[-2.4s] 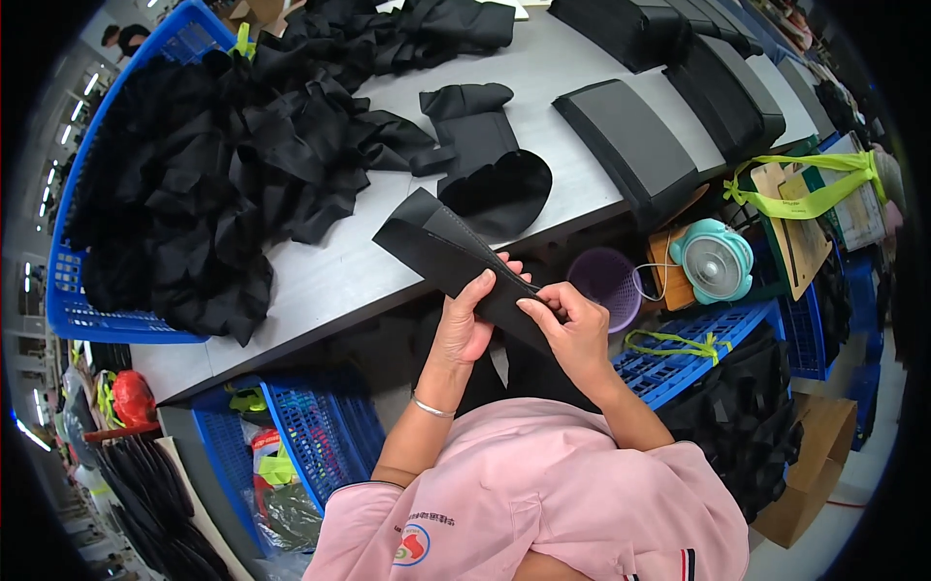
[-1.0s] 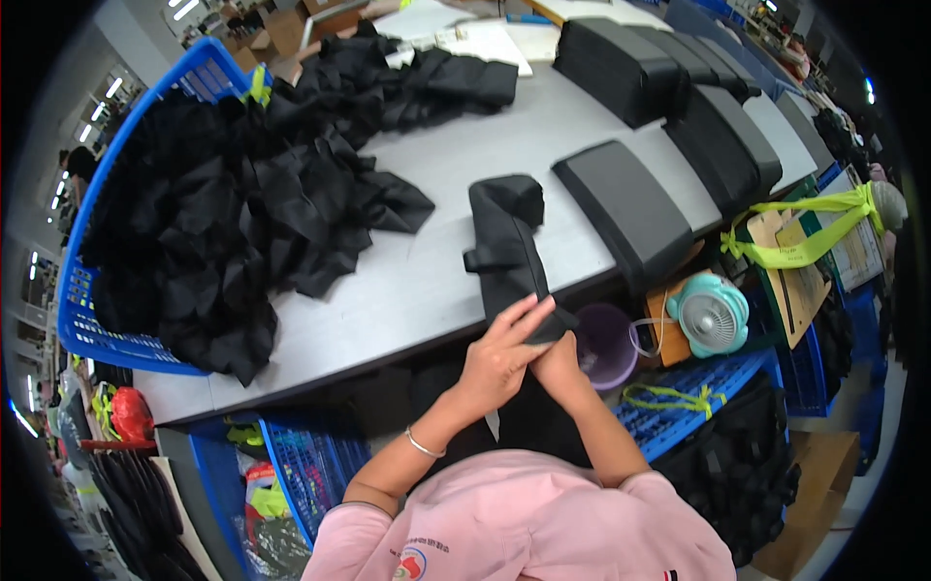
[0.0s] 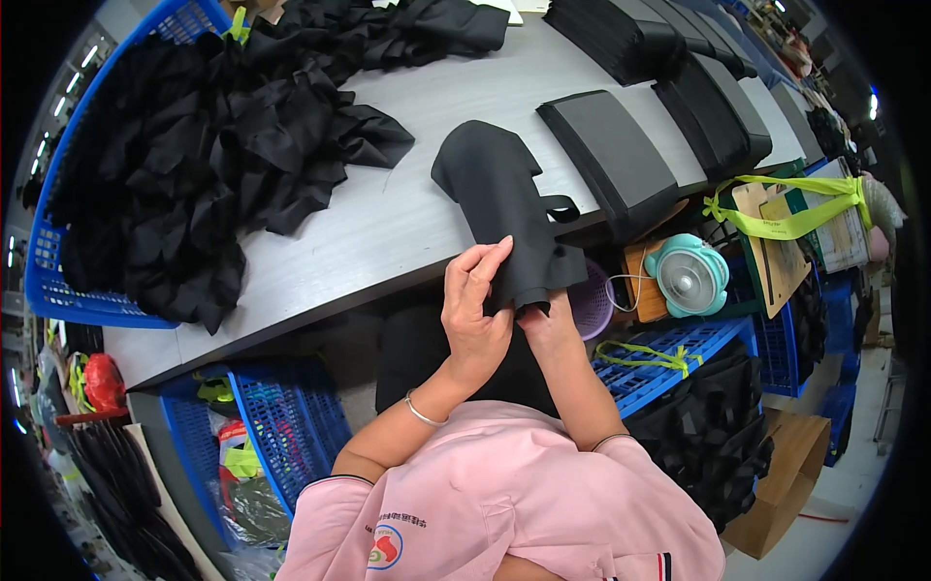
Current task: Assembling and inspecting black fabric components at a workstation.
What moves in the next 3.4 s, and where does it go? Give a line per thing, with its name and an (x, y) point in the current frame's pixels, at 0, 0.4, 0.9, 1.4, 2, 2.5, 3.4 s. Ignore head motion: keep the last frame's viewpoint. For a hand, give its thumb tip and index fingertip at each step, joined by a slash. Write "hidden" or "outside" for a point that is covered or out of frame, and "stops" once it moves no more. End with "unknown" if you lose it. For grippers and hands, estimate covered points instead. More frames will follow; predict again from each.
black fabric pouch with loop: (509, 215) (502, 218) (524, 192) (502, 191) (495, 189) (482, 198) (446, 262)
left hand: (497, 296)/(510, 244) (500, 305)/(505, 251) (473, 283)/(464, 245) (469, 291)/(480, 289) (480, 295)/(490, 309) (447, 296)/(441, 293) (400, 303)/(400, 291)
right hand: (545, 243)/(519, 230) (535, 237)/(510, 231) (524, 225)/(517, 211) (481, 269)/(482, 252) (455, 258)/(465, 251) (450, 263)/(465, 256) (441, 352)/(443, 339)

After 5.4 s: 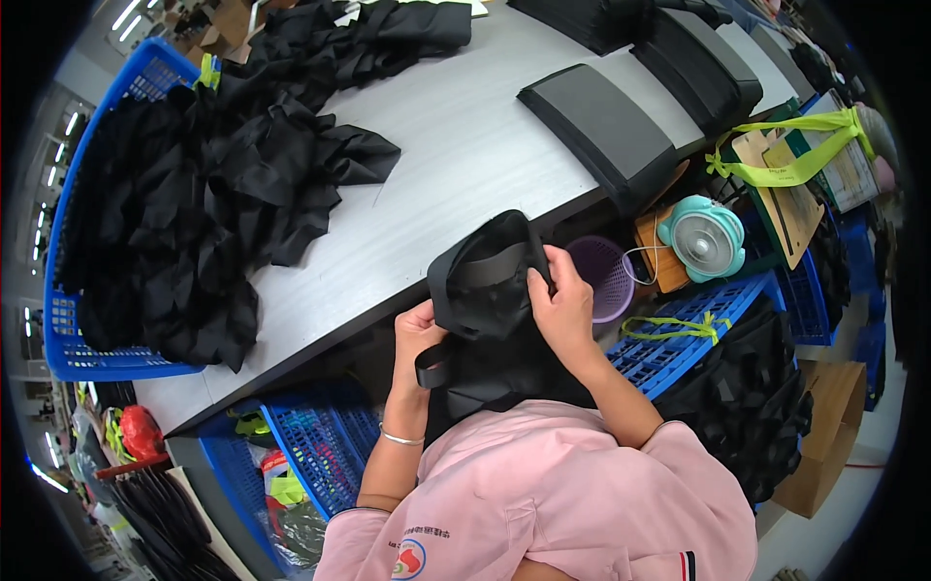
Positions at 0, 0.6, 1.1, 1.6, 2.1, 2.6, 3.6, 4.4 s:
black fabric pouch with loop: (487, 320) (470, 318) (661, 335) (709, 411) (709, 411) (709, 411) hidden hidden
left hand: (455, 316)/(462, 304) (433, 297)/(435, 279) (484, 315)/(485, 298) (498, 358)/(498, 344) (476, 346)/(477, 337) (481, 343)/(481, 333) (488, 356)/(487, 344) (448, 309)/(453, 300)
right hand: (528, 267)/(541, 248) (501, 324)/(502, 298) (679, 344)/(688, 326) (662, 417)/(698, 404) (697, 433)/(709, 412) (748, 507)/(762, 496) (720, 524)/(716, 521) (721, 435)/(741, 415)

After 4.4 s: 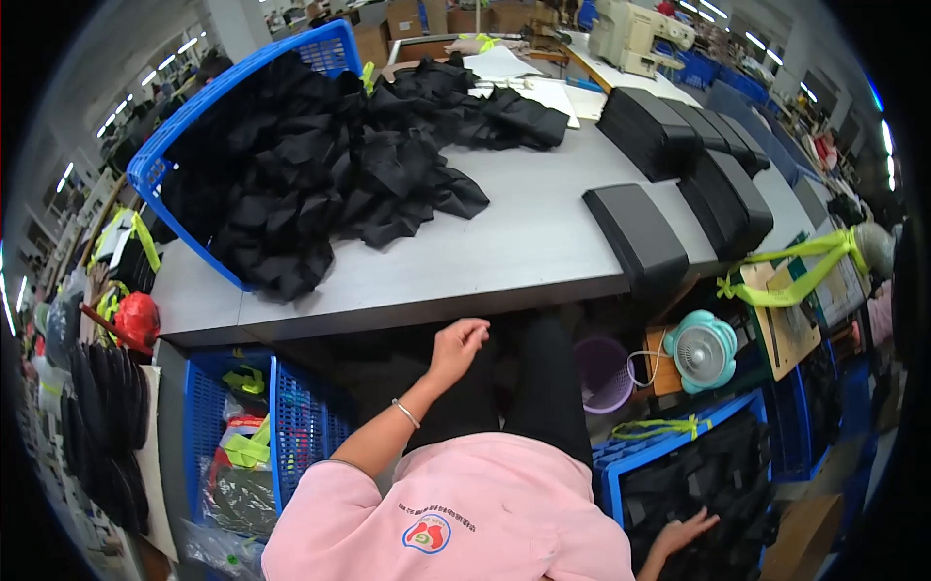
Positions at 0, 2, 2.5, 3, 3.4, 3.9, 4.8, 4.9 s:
black fabric pouch with loop: hidden (575, 301) (514, 287) (531, 353) (535, 368) (489, 334) (478, 314) (489, 311)
left hand: (481, 329)/(486, 325) (555, 297)/(553, 298) (510, 237)/(512, 239) (525, 318)/(537, 324) (580, 330)/(594, 310) (521, 309)/(519, 284) (514, 317)/(522, 299) (519, 320)/(532, 299)
right hand: (684, 527)/(707, 509) (552, 269)/(548, 268) (565, 331)/(574, 315) (534, 291)/(530, 299) (452, 355)/(457, 370) (547, 322)/(552, 308) (543, 301)/(565, 264) (538, 310)/(554, 267)

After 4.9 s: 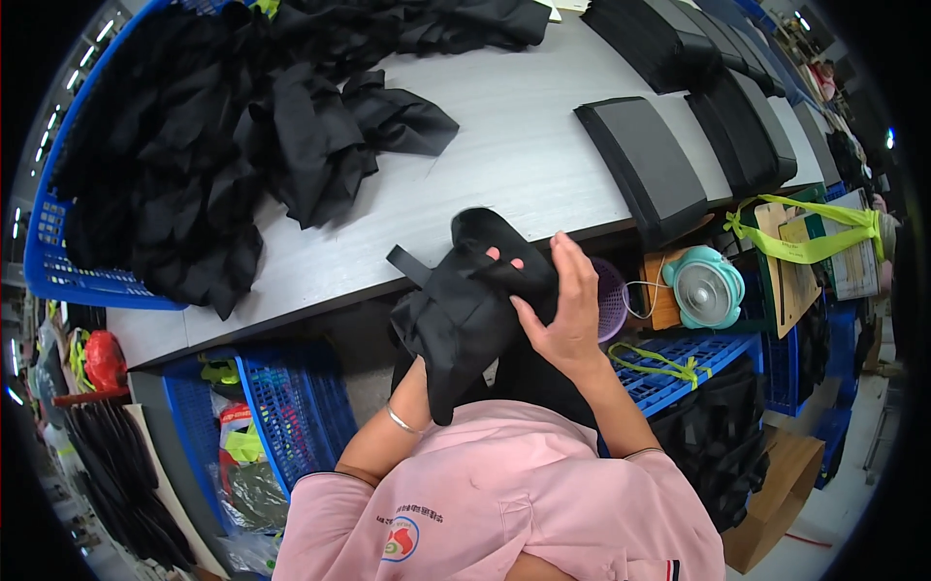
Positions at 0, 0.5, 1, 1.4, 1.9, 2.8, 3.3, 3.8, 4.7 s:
black fabric pouch with loop: (468, 305) (479, 329) (467, 278) (493, 179) (507, 177) (511, 153) stops
dark stiff insert sheet: hidden hidden hidden hidden hidden (646, 144) (646, 144) (667, 138) (473, 280)
left hand: (508, 303)/(525, 278) (500, 330)/(505, 304) (441, 290)/(461, 273) (447, 255)/(460, 247) (448, 183)/(486, 182) (488, 204)/(467, 186) (452, 215)/(437, 192) (504, 270)/(498, 241) (499, 306)/(515, 288)
right hand: (534, 291)/(558, 246) (551, 297)/(543, 271) (566, 302)/(584, 300) (579, 166)/(586, 143) (536, 211)/(525, 197) (550, 201)/(550, 190) (608, 190)/(628, 160) (670, 178)/(672, 175) (532, 330)/(555, 307)

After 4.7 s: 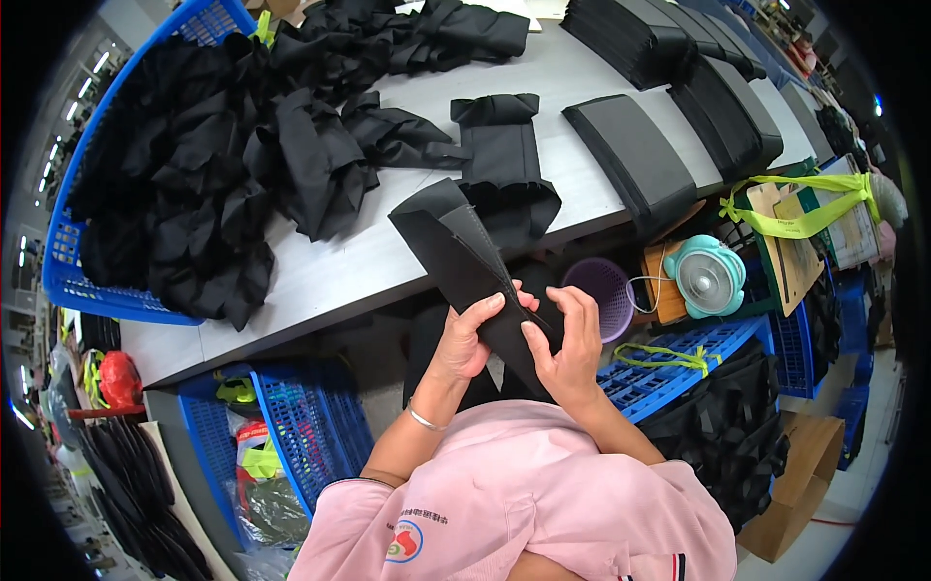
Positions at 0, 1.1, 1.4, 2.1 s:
black fabric pouch with loop: (502, 163) (528, 172) (522, 210) (565, 218)
dark stiff insert sheet: (473, 276) (541, 254) hidden hidden
left hand: (499, 299)/(515, 283) (502, 246)/(521, 222) (529, 297)/(557, 284) (528, 305)/(536, 253)
right hand: (533, 321)/(552, 297) (542, 286)/(550, 258) (529, 288)/(534, 281) (584, 247)/(564, 232)

